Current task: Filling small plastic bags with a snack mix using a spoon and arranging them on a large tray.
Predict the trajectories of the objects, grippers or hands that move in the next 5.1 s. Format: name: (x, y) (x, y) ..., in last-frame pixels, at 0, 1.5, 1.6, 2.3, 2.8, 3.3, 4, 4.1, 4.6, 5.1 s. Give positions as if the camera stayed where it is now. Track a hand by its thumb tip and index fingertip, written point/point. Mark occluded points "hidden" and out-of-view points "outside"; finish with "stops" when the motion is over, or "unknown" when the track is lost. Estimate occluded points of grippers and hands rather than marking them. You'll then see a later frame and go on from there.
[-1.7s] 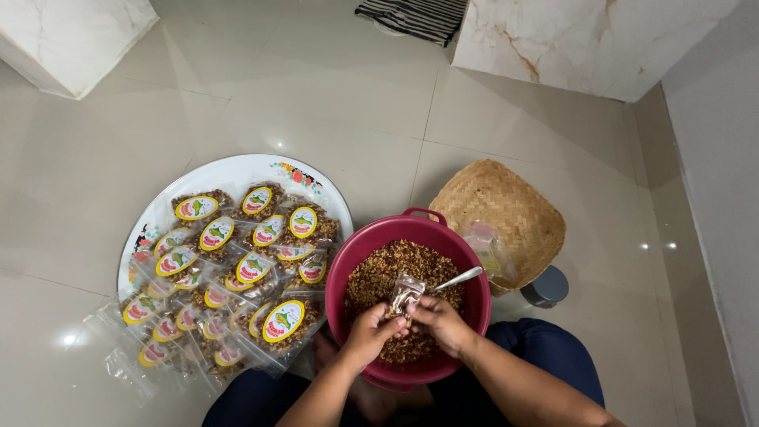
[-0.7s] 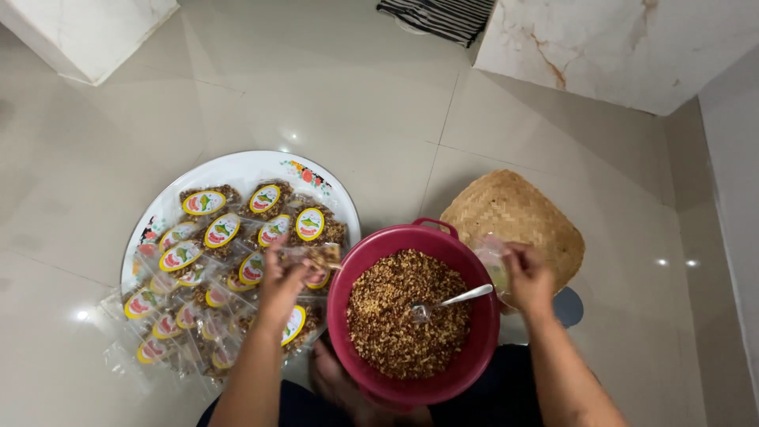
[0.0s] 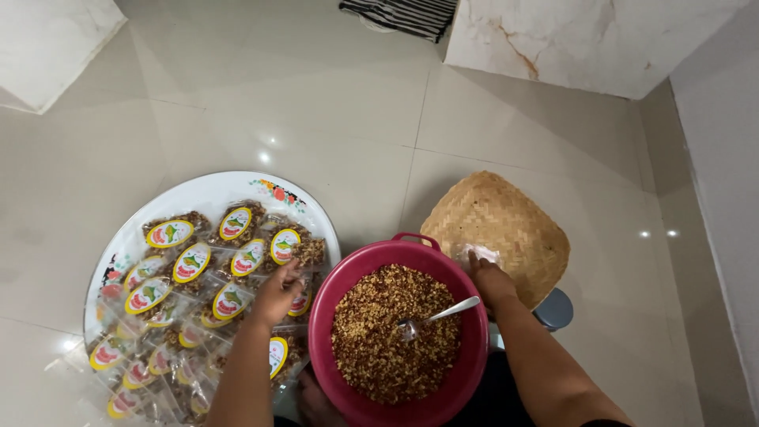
small clear snack bag: (482, 254) (405, 351) (403, 354) (391, 364) (393, 362) (393, 369) (392, 374) (392, 373) (386, 364) (392, 369)
left hand: (302, 284)/(296, 262) (384, 370)/(391, 362) (382, 367)/(391, 361) (395, 385)/(388, 384) (400, 389)/(391, 385) (400, 390)/(389, 378) (389, 391)/(384, 389) (391, 388)/(384, 387) (380, 375)/(380, 379) (384, 381)/(383, 381)
right hand: (468, 282)/(473, 252) (422, 344)/(421, 347) (417, 347)/(417, 350) (398, 377)/(398, 372) (401, 372)/(395, 372) (396, 377)/(399, 378) (402, 384)/(402, 381) (403, 383)/(404, 381) (406, 380)/(389, 372) (400, 391)/(399, 384)

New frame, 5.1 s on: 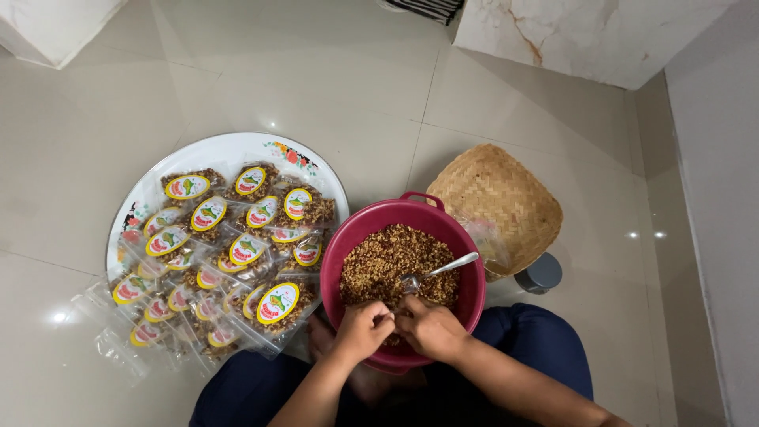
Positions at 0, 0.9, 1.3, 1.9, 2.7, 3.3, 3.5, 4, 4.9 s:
small clear snack bag: (396, 311) (398, 305) (400, 300) (394, 322) (392, 318) (374, 296) (375, 296) (373, 297) (377, 303)
metal spoon: (441, 270) (441, 270) (441, 270) (441, 270) (441, 270) (433, 286) (431, 287) (433, 267) (447, 265)
left hand: (388, 321)/(387, 321) (387, 306)/(393, 300) (386, 306)/(386, 303) (404, 339)/(406, 311) (405, 336)/(403, 314) (367, 291)/(366, 279) (366, 286)/(366, 273) (394, 308)/(381, 280) (395, 313)/(384, 285)
right hand: (403, 329)/(402, 323) (407, 318)/(407, 318) (416, 299)/(411, 300) (414, 333)/(412, 339) (411, 318)/(407, 318) (452, 284)/(449, 280) (444, 287)/(442, 273) (453, 252)/(442, 257) (479, 245)/(467, 249)

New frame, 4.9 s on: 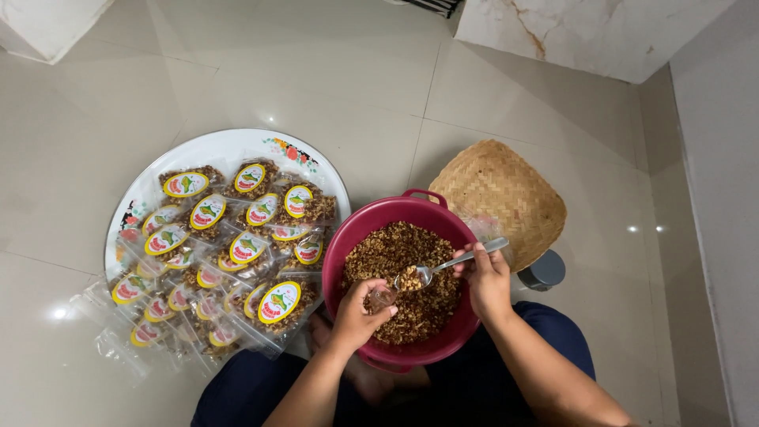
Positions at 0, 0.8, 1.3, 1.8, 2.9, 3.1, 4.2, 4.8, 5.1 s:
metal spoon: (448, 263) (446, 268) (445, 270) (442, 277) (426, 281) (433, 274) (449, 270) stops
right hand: (481, 243)/(469, 247) (472, 252)/(460, 254) (470, 255)/(459, 256) (461, 271)/(453, 272) (442, 268)/(430, 271) (458, 256)/(446, 260) (474, 261)/(459, 260) (479, 264)/(466, 260) (465, 261)/(464, 252)

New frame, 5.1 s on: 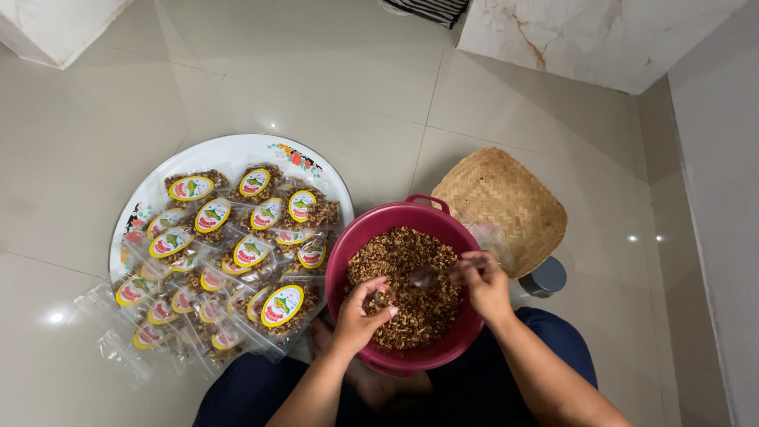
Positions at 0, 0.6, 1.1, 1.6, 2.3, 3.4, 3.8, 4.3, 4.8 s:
small clear snack bag: (378, 301) (385, 305) (388, 310) (401, 314) (400, 311) (400, 323) (400, 328) (402, 321) (403, 305)
left hand: (394, 313)/(386, 279) (396, 321)/(389, 283) (399, 323)/(398, 289) (405, 330)/(408, 305) (405, 326)/(410, 303) (395, 313)/(398, 311) (393, 313)/(396, 314) (389, 307)/(392, 310) (400, 321)/(404, 305)
right hand: (465, 267)/(464, 257) (404, 310)/(401, 304) (401, 308)/(395, 313) (411, 320)/(397, 316) (411, 311)/(407, 305) (408, 310)/(402, 309) (405, 312)/(400, 312) (406, 305)/(409, 306) (419, 288)/(411, 292)

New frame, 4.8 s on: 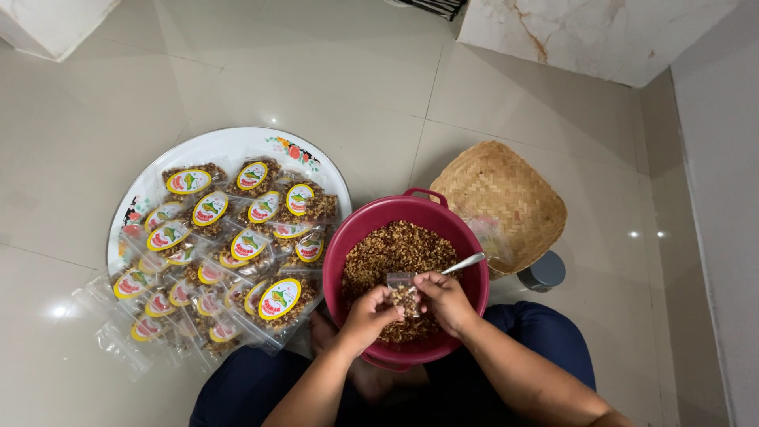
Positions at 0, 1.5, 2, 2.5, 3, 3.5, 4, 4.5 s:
small clear snack bag: (403, 297) (407, 312) (406, 302) (410, 305) (412, 304) (409, 297) (410, 296) (402, 296)
left hand: (400, 313)/(405, 296) (399, 310)/(407, 298) (404, 319)/(410, 305) (409, 317)/(414, 309) (408, 317)/(412, 317) (401, 309)/(402, 306) (398, 308)/(398, 292) (411, 317)/(406, 298)
right hand: (419, 280)/(411, 284) (405, 302)/(407, 308) (403, 302)/(405, 299) (406, 299)/(402, 297) (408, 295)/(402, 287) (408, 293)/(407, 298) (406, 306)/(400, 292) (421, 281)/(411, 293)

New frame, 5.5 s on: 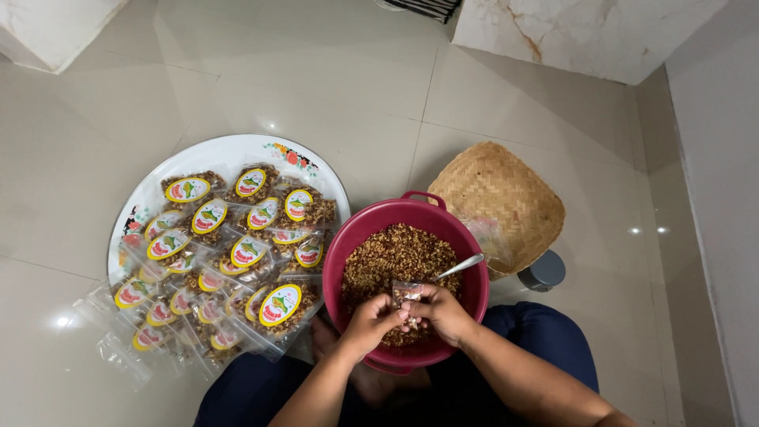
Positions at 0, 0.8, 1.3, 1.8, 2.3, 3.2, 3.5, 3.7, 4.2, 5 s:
right hand: (406, 308)/(397, 294) (406, 304)/(398, 291) (408, 302)/(403, 298) (408, 297)/(404, 295) (406, 306)/(406, 303) (410, 303)/(407, 299) (406, 302)/(399, 289) (406, 304)/(402, 305) (414, 287)/(409, 301) (414, 288)/(409, 295)

